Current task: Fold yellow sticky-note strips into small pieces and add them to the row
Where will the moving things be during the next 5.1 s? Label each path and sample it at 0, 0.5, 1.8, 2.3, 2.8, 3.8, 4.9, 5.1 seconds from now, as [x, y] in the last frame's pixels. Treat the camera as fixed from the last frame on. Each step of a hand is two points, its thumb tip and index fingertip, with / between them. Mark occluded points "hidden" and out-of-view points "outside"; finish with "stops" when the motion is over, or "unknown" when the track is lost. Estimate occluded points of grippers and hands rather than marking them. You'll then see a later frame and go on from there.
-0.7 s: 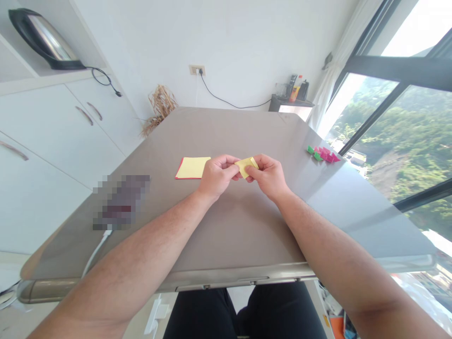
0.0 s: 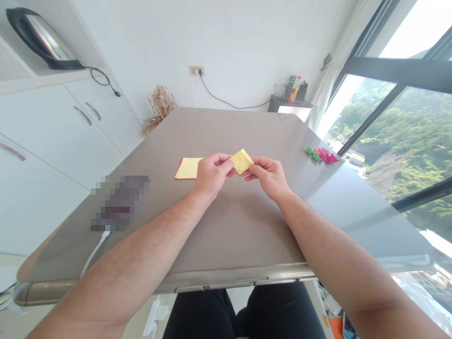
left hand: [235, 163]/[236, 161] [235, 163]/[237, 160] [235, 162]/[237, 158] [232, 165]/[232, 161] [239, 162]/[231, 160] [247, 164]/[246, 162] stops
right hand: [249, 168]/[241, 163] [249, 167]/[240, 162] [252, 168]/[241, 161] [251, 166]/[246, 165] [249, 165]/[247, 157] [248, 163]/[247, 164] [249, 168]/[249, 166] [249, 168]/[250, 166]

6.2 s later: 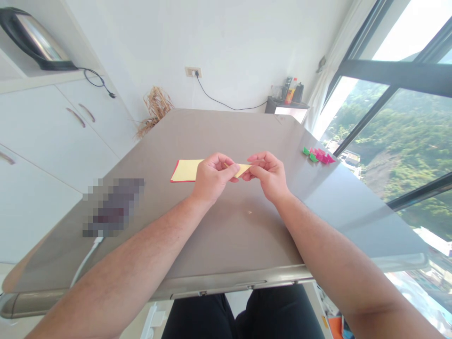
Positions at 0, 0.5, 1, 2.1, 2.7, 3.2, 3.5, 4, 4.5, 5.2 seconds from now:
right hand: [249, 169]/[250, 162] [243, 166]/[245, 168] [243, 167]/[248, 170] [243, 169]/[242, 171] [241, 170]/[241, 173] [241, 172]/[242, 175] [242, 171]/[243, 176] stops

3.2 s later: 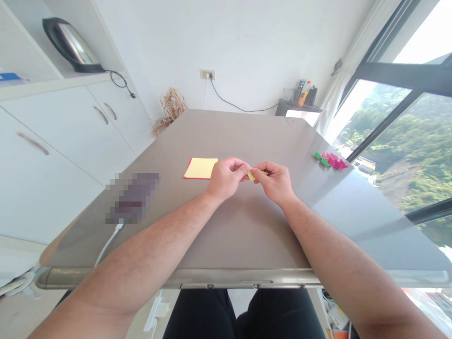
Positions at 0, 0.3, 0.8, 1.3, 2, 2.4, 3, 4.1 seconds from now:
left hand: [251, 165]/[248, 170] [252, 165]/[248, 171] [252, 167]/[248, 172] [252, 168]/[247, 172] [252, 168]/[247, 172] [249, 167]/[246, 171] [249, 166]/[245, 169] [257, 178]/[251, 170]

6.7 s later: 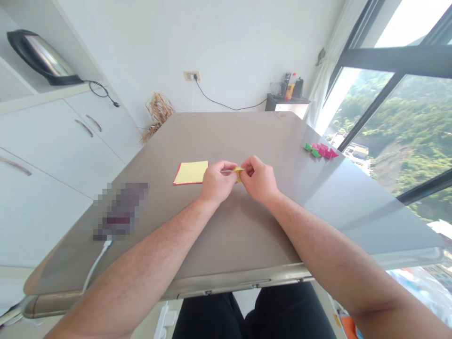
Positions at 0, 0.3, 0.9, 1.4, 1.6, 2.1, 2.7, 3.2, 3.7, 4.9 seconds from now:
small folded yellow paper: [239, 172] [237, 172] [238, 168] [236, 161] [239, 165] [238, 176] [236, 178] [237, 178] [238, 182] [234, 165]
left hand: [238, 175]/[237, 167] [240, 173]/[236, 167] [235, 161]/[235, 164] [238, 164]/[232, 160] [242, 170]/[241, 159] [238, 177]/[235, 181] [236, 174]/[235, 180] [237, 176]/[235, 181] [240, 180]/[234, 184] [237, 166]/[237, 168]
right hand: [244, 173]/[243, 171] [244, 172]/[245, 171] [246, 167]/[241, 171] [235, 172]/[234, 170] [237, 171]/[241, 176] [238, 176]/[242, 181] [240, 176]/[241, 184] [240, 180]/[241, 184] [238, 186]/[237, 189] [241, 170]/[242, 168]

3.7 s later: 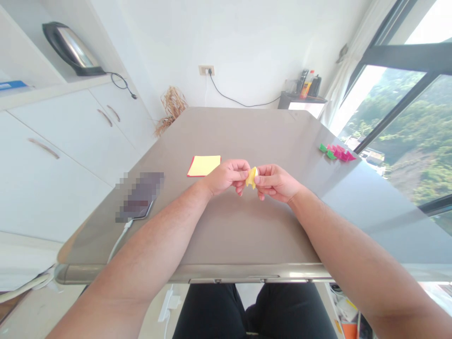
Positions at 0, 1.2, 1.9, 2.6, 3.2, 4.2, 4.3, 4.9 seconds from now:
small folded yellow paper: [252, 177] [249, 160] [249, 163] stops
left hand: [255, 175]/[247, 179] [252, 162]/[251, 164] [253, 164]/[251, 167] [255, 165]/[257, 165] [252, 171]/[252, 174] [252, 170]/[251, 172] [251, 169]/[252, 170] [255, 167]/[252, 170]
right hand: [253, 181]/[250, 184] [255, 166]/[255, 164] [258, 165]/[256, 165] [260, 165]/[255, 167] [257, 166]/[254, 170] [260, 170]/[254, 173] [260, 170]/[254, 172] [255, 169]/[253, 170]

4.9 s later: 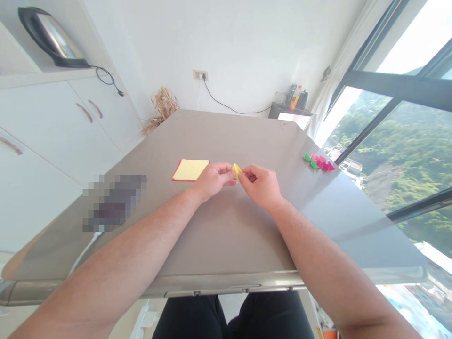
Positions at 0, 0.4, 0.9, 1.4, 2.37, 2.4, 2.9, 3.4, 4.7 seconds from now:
small folded yellow paper: [237, 171] [234, 174] [236, 179] [236, 182] [235, 181] [235, 179] [238, 174] stops

